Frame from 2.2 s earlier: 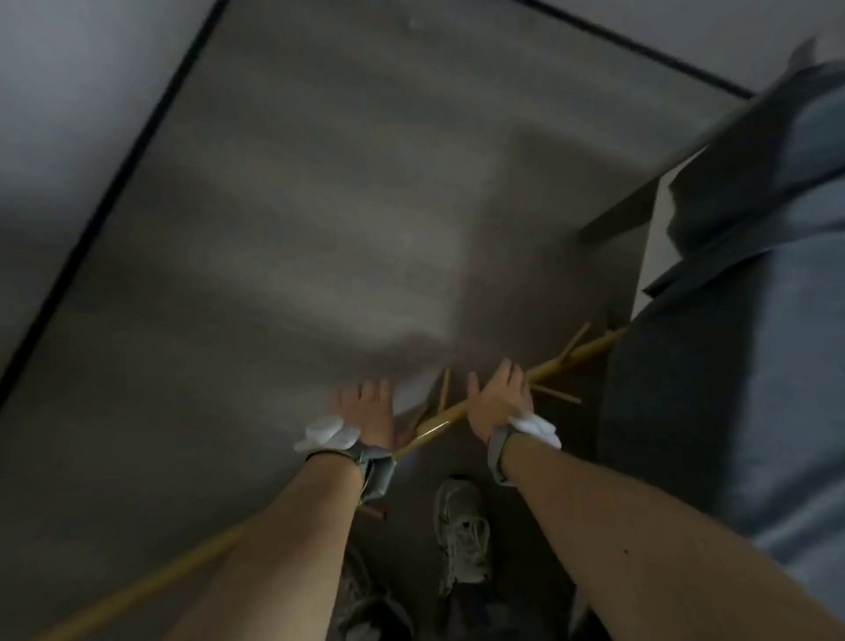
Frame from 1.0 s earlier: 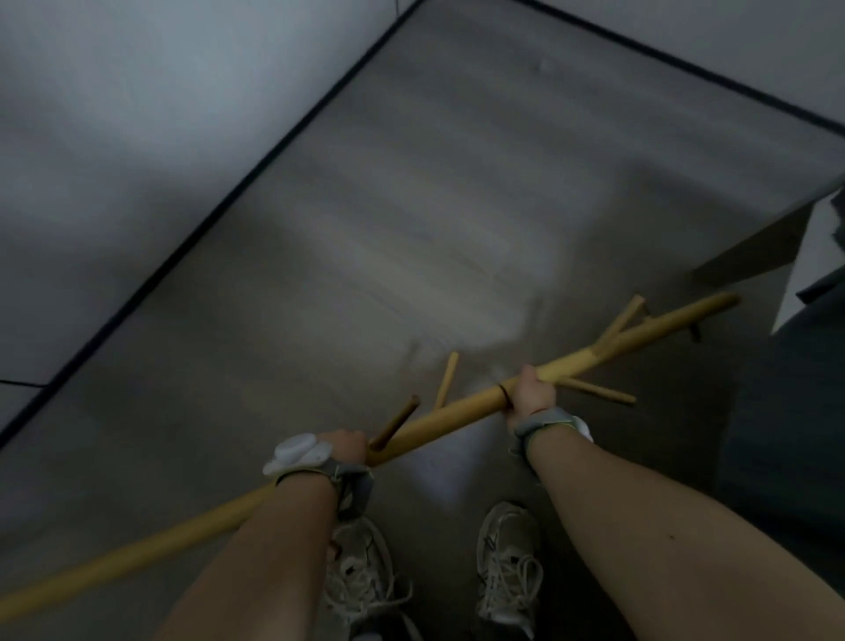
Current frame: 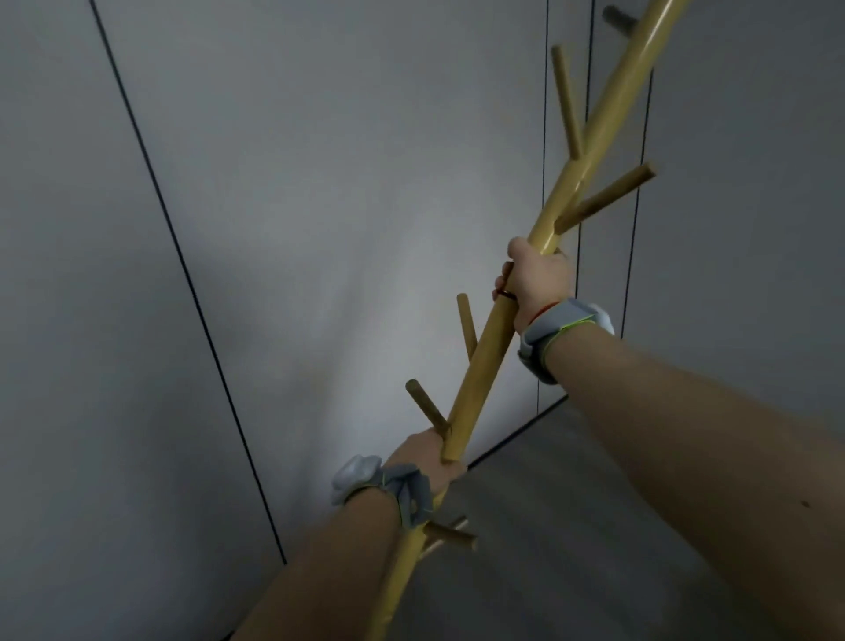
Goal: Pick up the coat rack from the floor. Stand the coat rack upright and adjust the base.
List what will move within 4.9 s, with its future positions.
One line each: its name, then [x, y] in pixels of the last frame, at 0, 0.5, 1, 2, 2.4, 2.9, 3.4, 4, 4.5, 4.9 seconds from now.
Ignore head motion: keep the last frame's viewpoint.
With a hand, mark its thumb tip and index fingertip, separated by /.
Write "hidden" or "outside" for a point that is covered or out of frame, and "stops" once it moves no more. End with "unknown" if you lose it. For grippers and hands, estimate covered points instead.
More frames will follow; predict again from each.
wooden coat rack: [438, 482] [438, 495] [438, 445] [444, 450] [444, 451] [447, 454] [452, 459] [447, 462] [454, 458] [457, 466]
left hand: [466, 462]/[450, 459] [466, 340]/[434, 328] [462, 331]/[443, 328] [472, 333]/[451, 327] [474, 335]/[453, 326] [473, 336]/[452, 326] [484, 340]/[463, 328] [483, 342]/[460, 330] [484, 340]/[459, 335] [491, 343]/[465, 333]
right hand: [511, 255]/[513, 255] [428, 231]/[438, 238] [397, 251]/[432, 242] [439, 258]/[444, 241] [438, 252]/[441, 233] [420, 250]/[438, 223] [421, 243]/[453, 230] [440, 264]/[432, 239] [436, 261]/[445, 240] [443, 257]/[441, 238]

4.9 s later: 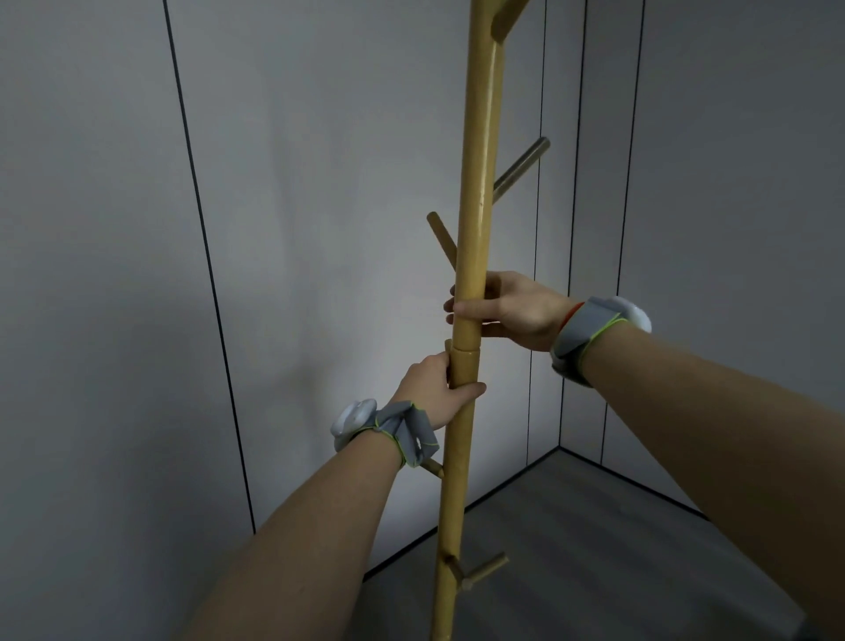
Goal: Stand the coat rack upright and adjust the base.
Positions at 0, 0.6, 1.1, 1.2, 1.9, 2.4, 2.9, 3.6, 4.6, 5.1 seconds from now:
wooden coat rack: [456, 478] [454, 482] [445, 484] [446, 487] [448, 481] [519, 355] [574, 223] [647, 320] [628, 378] [601, 369]
left hand: [486, 381]/[465, 372] [483, 371]/[476, 382] [467, 380]/[467, 393] [461, 380]/[465, 389] [495, 366]/[469, 376] [393, 366]/[395, 383] [386, 408]/[381, 413] [435, 390]/[426, 392] [410, 387]/[409, 388] [275, 349]/[258, 330]
right hand: [452, 310]/[450, 296] [428, 295]/[439, 299] [428, 296]/[437, 301] [436, 291]/[444, 298] [422, 499]/[447, 498] [495, 340]/[510, 371] [583, 196]/[583, 235] [471, 370]/[471, 361] [447, 393]/[441, 387] [488, 377]/[486, 372]

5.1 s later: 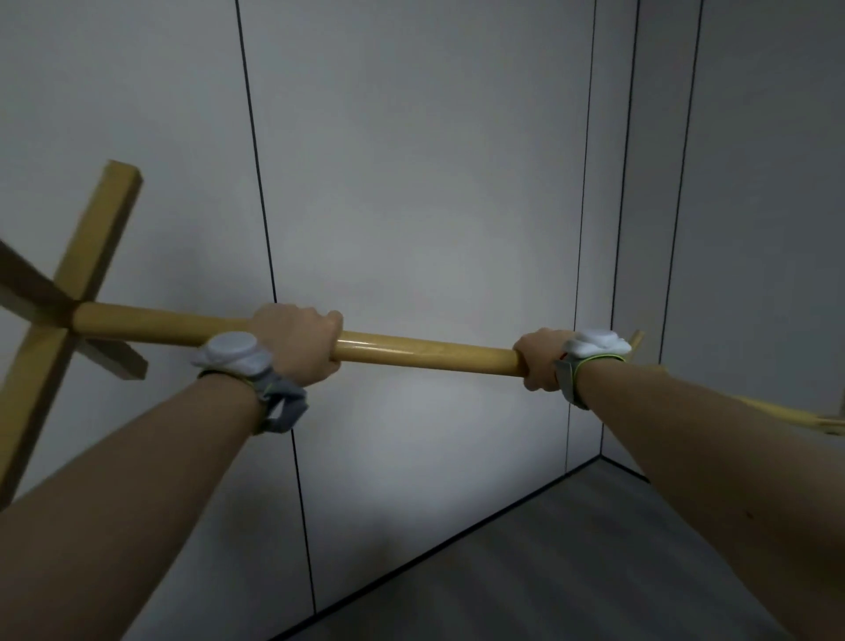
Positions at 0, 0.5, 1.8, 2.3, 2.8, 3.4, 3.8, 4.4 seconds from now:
wooden coat rack: [647, 374] [627, 440] [460, 380] [539, 477] [541, 475] [538, 477] stops
left hand: [339, 345]/[325, 328] [357, 367]/[352, 365] [351, 376]/[365, 385] [383, 215]/[390, 259] [368, 252]/[360, 284] [367, 265]/[358, 294] [375, 249]/[380, 289] [368, 249]/[375, 280]
right hand: [532, 378]/[530, 374] [426, 399]/[419, 380] [470, 409]/[467, 394] [454, 421]/[445, 405] [459, 419]/[451, 405] [458, 422]/[450, 410] [455, 418]/[447, 404] [451, 423]/[445, 409]

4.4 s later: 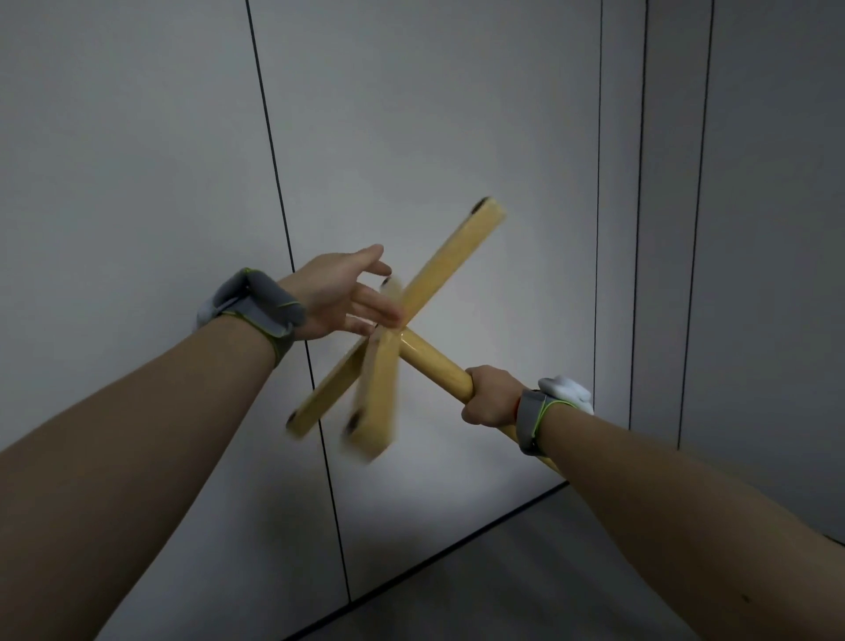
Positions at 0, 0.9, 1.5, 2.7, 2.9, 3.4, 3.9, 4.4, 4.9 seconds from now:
left hand: [382, 249]/[390, 278] [379, 287]/[374, 310] [375, 288]/[377, 311] [380, 249]/[396, 273] [383, 270]/[386, 299] [376, 245]/[393, 270] [387, 285]/[383, 308] [381, 247]/[397, 278] [387, 274]/[388, 288]

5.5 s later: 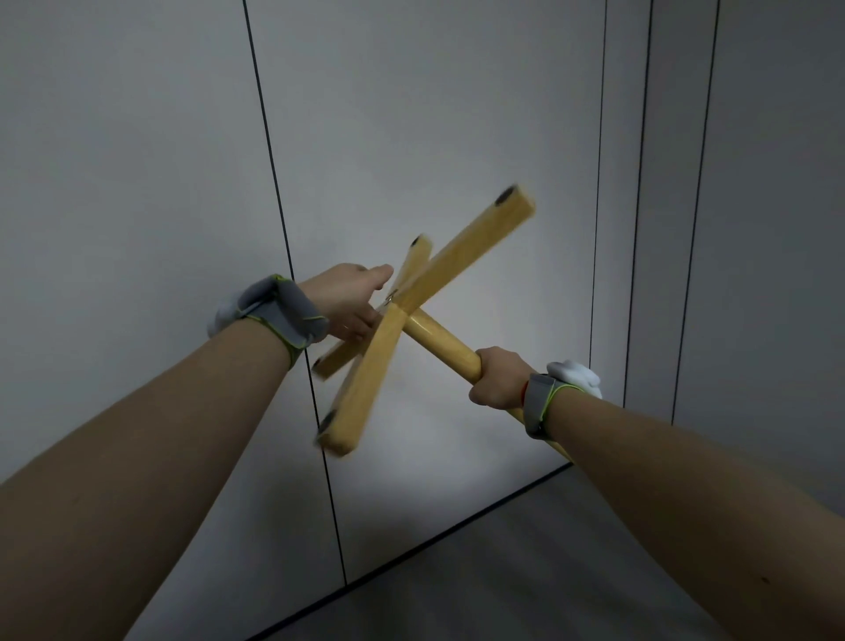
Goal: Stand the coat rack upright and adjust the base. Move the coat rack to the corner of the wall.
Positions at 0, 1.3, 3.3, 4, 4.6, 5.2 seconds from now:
wooden coat rack: [557, 448] [557, 448] [642, 358] [593, 86] [529, 56] outside
left hand: [391, 269]/[385, 293] [398, 286]/[405, 299] [393, 399]/[392, 399] [500, 317]/[476, 304] [523, 229]/[507, 232] [577, 140]/[563, 147]
right hand: [477, 392]/[473, 380] [484, 396]/[478, 384] [467, 360]/[467, 378] [479, 265]/[509, 263] [493, 162]/[510, 165] [562, 16]/[573, 31]

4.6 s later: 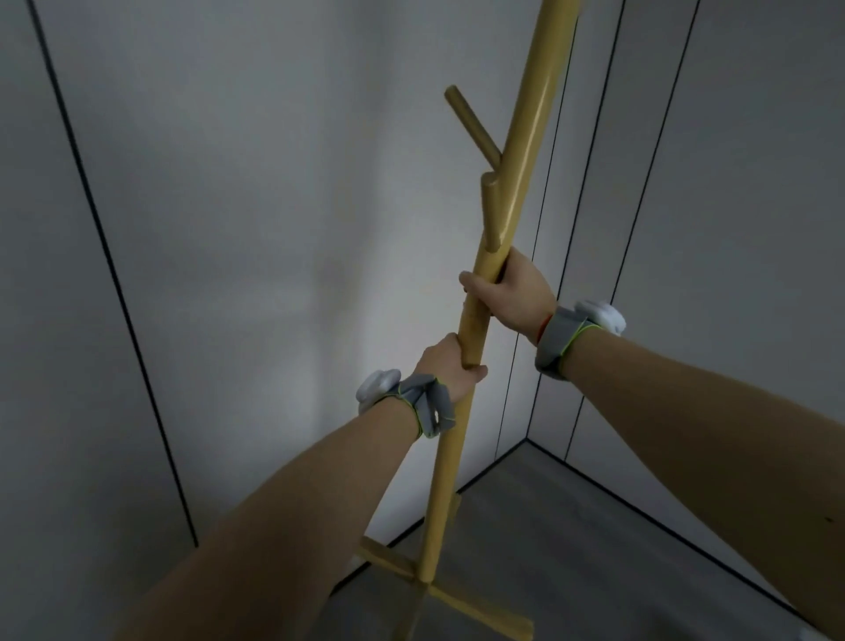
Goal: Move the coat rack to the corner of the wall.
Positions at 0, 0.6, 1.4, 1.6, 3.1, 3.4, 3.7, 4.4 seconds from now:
wooden coat rack: [528, 119] outside outside outside hidden hidden hidden hidden
left hand: [486, 364]/[463, 353] [567, 243]/[544, 238] outside/[835, 276] outside unknown
right hand: [457, 274]/[478, 272] [580, 59]/[585, 79] outside outside unknown

